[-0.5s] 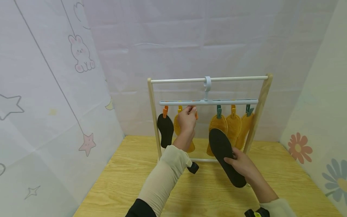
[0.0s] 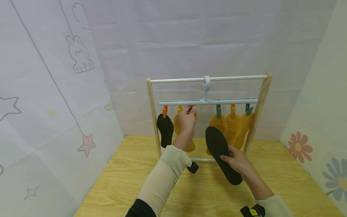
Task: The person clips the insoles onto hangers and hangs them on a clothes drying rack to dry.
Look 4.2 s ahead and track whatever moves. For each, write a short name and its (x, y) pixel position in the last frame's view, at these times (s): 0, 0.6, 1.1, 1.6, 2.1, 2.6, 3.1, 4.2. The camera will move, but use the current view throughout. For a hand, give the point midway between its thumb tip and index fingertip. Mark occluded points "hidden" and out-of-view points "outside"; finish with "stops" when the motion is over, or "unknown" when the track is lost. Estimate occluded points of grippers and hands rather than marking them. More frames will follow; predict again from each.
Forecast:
black insole: (222, 155) (218, 152) (216, 151) (213, 148) (210, 146) (209, 145) (207, 143) hidden
right hand: (225, 152) (220, 151) (218, 150) (215, 147) (212, 145) (210, 143) (209, 141) unknown

